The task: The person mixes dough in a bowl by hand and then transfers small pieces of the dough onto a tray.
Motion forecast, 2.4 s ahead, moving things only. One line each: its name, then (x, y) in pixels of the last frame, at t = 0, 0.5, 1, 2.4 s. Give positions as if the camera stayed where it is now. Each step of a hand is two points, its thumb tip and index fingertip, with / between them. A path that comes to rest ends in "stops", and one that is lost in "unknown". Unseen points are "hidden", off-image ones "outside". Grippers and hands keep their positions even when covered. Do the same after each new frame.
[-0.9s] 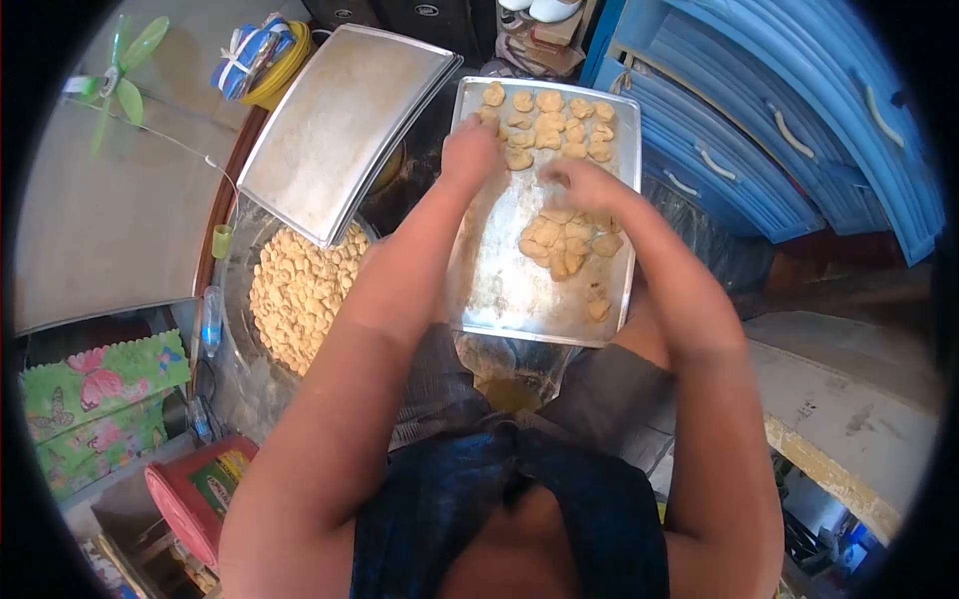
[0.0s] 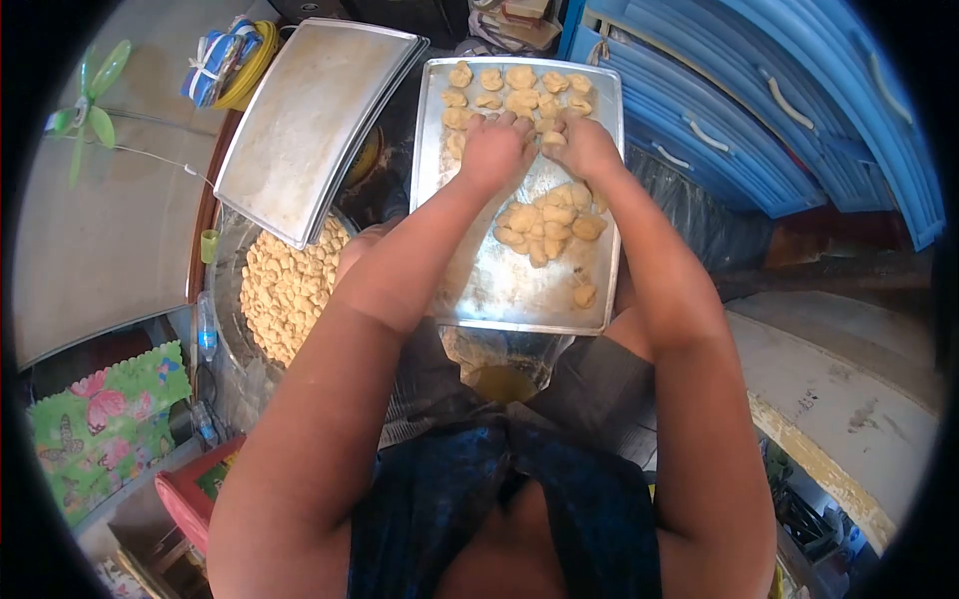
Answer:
small dough piece: (553, 139) (556, 149) (557, 151) (506, 155)
left hand: (533, 150)/(524, 133) (540, 142)/(545, 119) (552, 157)/(552, 145) (504, 238)/(519, 202)
right hand: (546, 152)/(560, 130) (587, 134)/(584, 115) (576, 126)/(582, 102) (510, 155)/(508, 144)

